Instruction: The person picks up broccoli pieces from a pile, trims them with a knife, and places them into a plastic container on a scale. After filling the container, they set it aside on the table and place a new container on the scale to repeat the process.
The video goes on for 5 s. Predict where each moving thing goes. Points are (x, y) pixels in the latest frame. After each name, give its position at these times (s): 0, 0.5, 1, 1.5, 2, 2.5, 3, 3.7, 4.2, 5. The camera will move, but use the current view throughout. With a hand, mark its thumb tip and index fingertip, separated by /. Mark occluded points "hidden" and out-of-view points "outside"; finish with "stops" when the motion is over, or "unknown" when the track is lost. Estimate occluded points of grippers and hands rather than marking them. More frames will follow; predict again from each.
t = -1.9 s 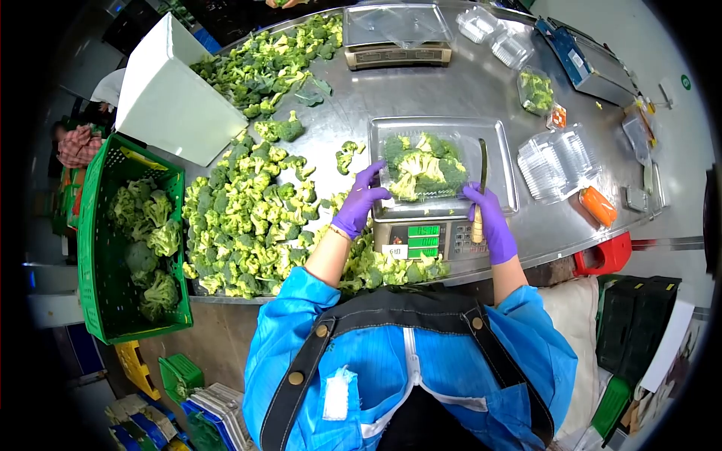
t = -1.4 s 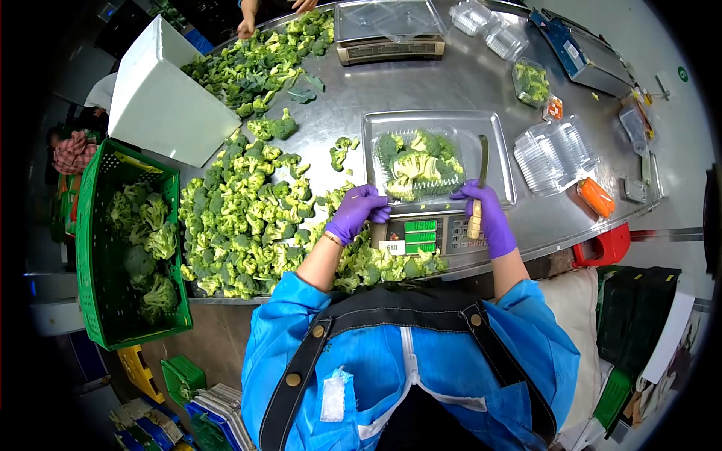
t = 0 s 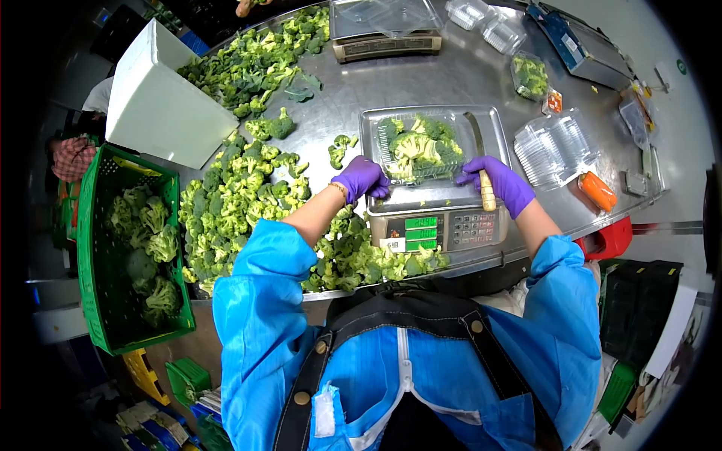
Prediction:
knife with pale wooden handle: (482, 161) (482, 162) (481, 159) (525, 124) (541, 107) (576, 157) (522, 187) (341, 244) hidden hidden
clear plastic clamshell container: (421, 150) (425, 148) (420, 146) (454, 118) (505, 89) stops
clear plastic clamshell container: (555, 149) (555, 149) (555, 149) (555, 149) (555, 149) (551, 149) (502, 119) (414, 149) stops
small broccoli floret: hidden hidden hidden hidden hidden hidden (253, 254) (332, 243) (449, 165) (456, 172)
left hand: (386, 179)/(389, 183) (416, 178)/(422, 124) (442, 179)/(468, 145) (422, 173)/(412, 128) (370, 209)/(362, 179) (346, 239)/(336, 219) (263, 253)/(246, 248) (314, 246)/(326, 230) (246, 244)/(238, 236) (375, 109)/(369, 90)
right hand: (466, 166)/(461, 170) (468, 166)/(462, 168) (467, 170)/(466, 170) (513, 121)/(505, 116) (528, 111)/(532, 105) (562, 169)/(560, 172) (514, 177)/(513, 167) (349, 258)/(335, 217) (456, 173)/(460, 153) (456, 183)/(451, 155)

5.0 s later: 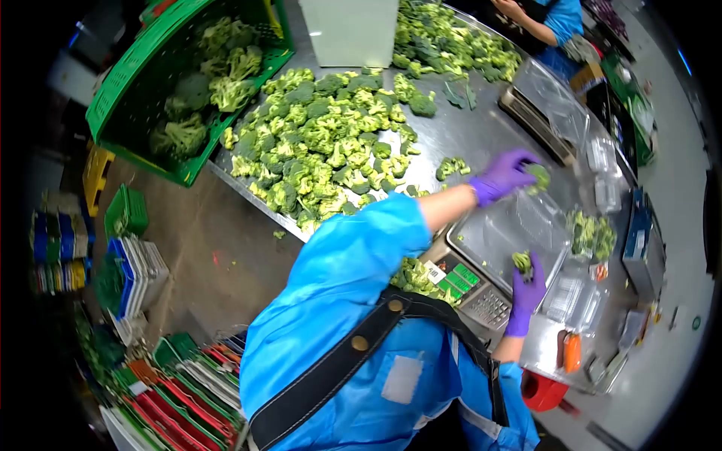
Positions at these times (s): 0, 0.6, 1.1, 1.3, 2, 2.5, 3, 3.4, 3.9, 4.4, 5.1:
knife with pale wooden handle: hidden hidden hidden hidden hidden hidden (544, 260) (544, 278) (521, 257) (543, 271) (516, 266)
small broccoli floret: (537, 177) (492, 250) (492, 250) (492, 250) (492, 250) (492, 250) (492, 250) (492, 250) (492, 250) hidden hidden
broccoli floret: hidden hidden (381, 176) (434, 229) (512, 231) (512, 231) (512, 231) (512, 231) (512, 231) (512, 231) hidden
broccoli floret: hidden hidden hidden hidden (412, 203) (520, 238) (525, 245) stops
broccoli floret: hidden hidden hidden hidden hidden (391, 172) (484, 213) (501, 229) stops
dark green broccoli floret: hidden hidden hidden hidden hidden hidden hidden hidden hidden (488, 231) (494, 248)
left hand: (535, 182)/(539, 165) (474, 230)/(487, 222) (371, 180)/(376, 170) (428, 228)/(435, 220) (399, 193)/(404, 194) (393, 189)/(392, 169) (482, 199)/(488, 206) (450, 199)/(456, 178) (395, 212)/(398, 197) (492, 249)/(501, 227) (492, 228)/(512, 213)
right hand: (514, 269)/(530, 249) (522, 265)/(531, 257) (498, 256)/(505, 240) (440, 250)/(475, 209) (444, 246)/(475, 210) (511, 246)/(532, 233) (530, 249)/(538, 242) (535, 263)/(542, 255) (503, 254)/(513, 240) (532, 259)/(537, 251) (499, 257)/(518, 238)

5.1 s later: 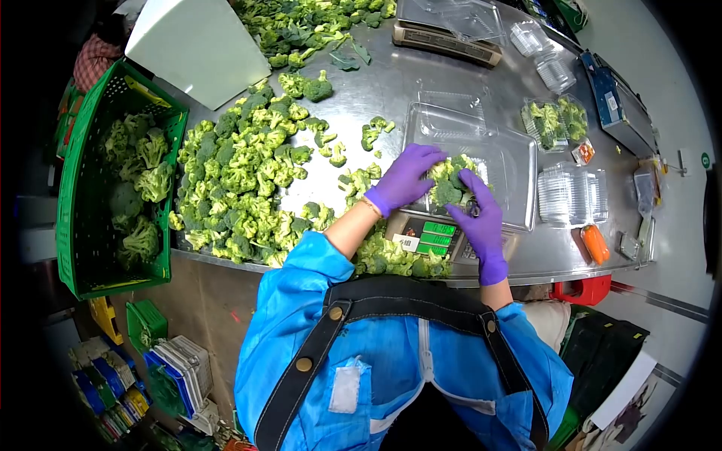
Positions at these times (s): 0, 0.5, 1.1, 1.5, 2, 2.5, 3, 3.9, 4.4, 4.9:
knife with pale wooden handle: (475, 205) (515, 200) (518, 197) (509, 199) (520, 207) (443, 220) (412, 216) (409, 212) (399, 223) (372, 218)
broccoli floret: (438, 171) (427, 166) (445, 156) (440, 163) stops
broccoli floret: hidden hidden hidden hidden hidden hidden hidden hidden (232, 223) (343, 243)
left hand: (432, 177)/(445, 151) (413, 166)/(414, 154) (438, 159)/(437, 150) (443, 174)/(439, 163) (370, 178)/(364, 166) (196, 215)/(182, 217) (240, 183)/(221, 182) (201, 224)/(185, 209) (240, 237)/(216, 212) (351, 264)/(344, 224)
right hand: (452, 204)/(463, 175) (494, 194)/(497, 181) (493, 198)/(499, 183) (487, 199)/(491, 185) (500, 200)/(503, 188) (420, 229)/(415, 219) (394, 230)/(389, 223) (391, 229)/(386, 221) (379, 241)/(375, 232) (355, 258)/(363, 239)

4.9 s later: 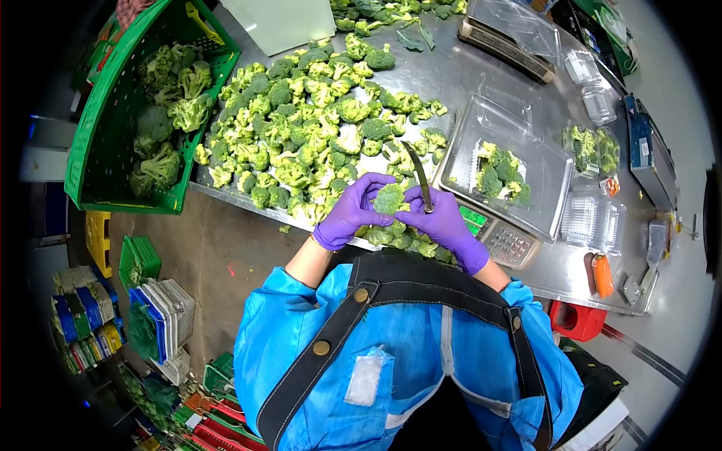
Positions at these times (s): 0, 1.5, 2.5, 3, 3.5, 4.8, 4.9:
knife with pale wooden handle: (422, 183) (463, 202) (474, 197) (512, 202) (546, 208) (440, 213) (438, 208)
broccoli floret: (389, 200) (421, 198) (438, 206) (537, 169) (527, 166) stops
left hand: (392, 222)/(393, 182) (419, 223)/(424, 177) (436, 226)/(446, 188) (430, 193)/(435, 179) (390, 181)/(393, 167) (273, 108)/(257, 98) (287, 98)/(274, 82)
right hand: (398, 217)/(407, 203) (446, 199)/(439, 202) (447, 224)/(455, 195) (542, 181)/(555, 170) (524, 199)/(523, 188) (430, 219)/(429, 206) (429, 219)/(427, 206)

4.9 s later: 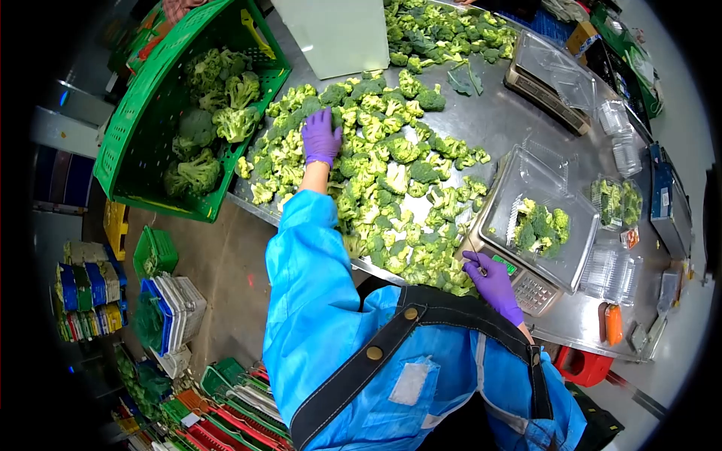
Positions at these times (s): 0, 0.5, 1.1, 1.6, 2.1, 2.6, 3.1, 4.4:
knife with pale wooden handle: (477, 257) (481, 244) (511, 241) (580, 227) (572, 236) (560, 248) (477, 257) hidden
large broccoli floret: (335, 117) (351, 137) (491, 242) (563, 220) (566, 220) (528, 241) (477, 241) (550, 223)
left hand: (339, 128)/(329, 110) (335, 147)/(338, 128) (478, 246)/(485, 222) (482, 234)/(486, 220) (485, 232)/(491, 220) (510, 274)/(516, 217) (475, 260)/(484, 225) (541, 233)/(565, 198)
right hand: (468, 267)/(467, 254) (471, 260)/(470, 249) (486, 269)/(511, 225) (560, 233)/(576, 221) (562, 238)/(587, 219) (549, 241)/(538, 237) (479, 273)/(513, 231) (575, 249)/(585, 233)

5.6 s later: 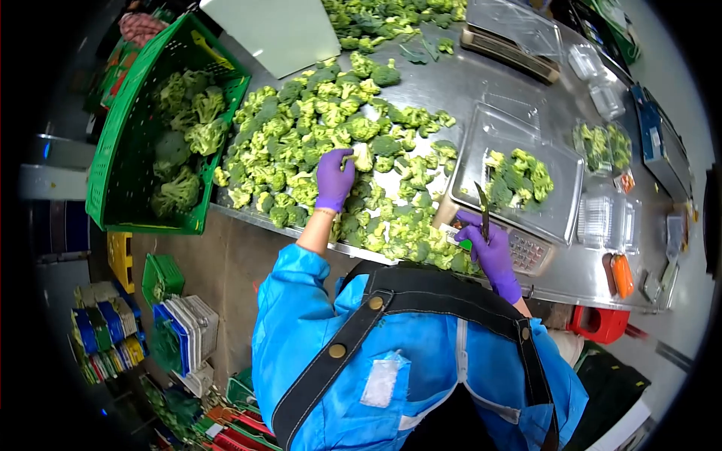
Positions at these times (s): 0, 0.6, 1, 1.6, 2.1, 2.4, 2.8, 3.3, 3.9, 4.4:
knife with pale wooden handle: (484, 212) (481, 201) (456, 190) (419, 224) (408, 224) (403, 216) (407, 215) (413, 214) (511, 204) (539, 217)
large broccoli floret with thick stem: (361, 158) (378, 131) (426, 210) (420, 205) (416, 210) (415, 212) (413, 210) (413, 206) (425, 228) (523, 171)
left hand: (351, 161)/(350, 152) (358, 130)/(375, 124) (416, 231)/(424, 177) (406, 227)/(417, 187) (403, 234)/(411, 203) (404, 233)/(412, 212) (403, 232)/(413, 215) (402, 225)/(411, 202) (414, 242)/(444, 211) (508, 180)/(532, 148)
right hand: (469, 228)/(462, 217) (467, 218)/(459, 208) (433, 222)/(439, 190) (425, 239)/(438, 230) (419, 239)/(437, 232) (418, 236)/(435, 232) (418, 231)/(434, 231) (420, 226)/(430, 244) (476, 218)/(478, 211) (534, 211)/(540, 203)

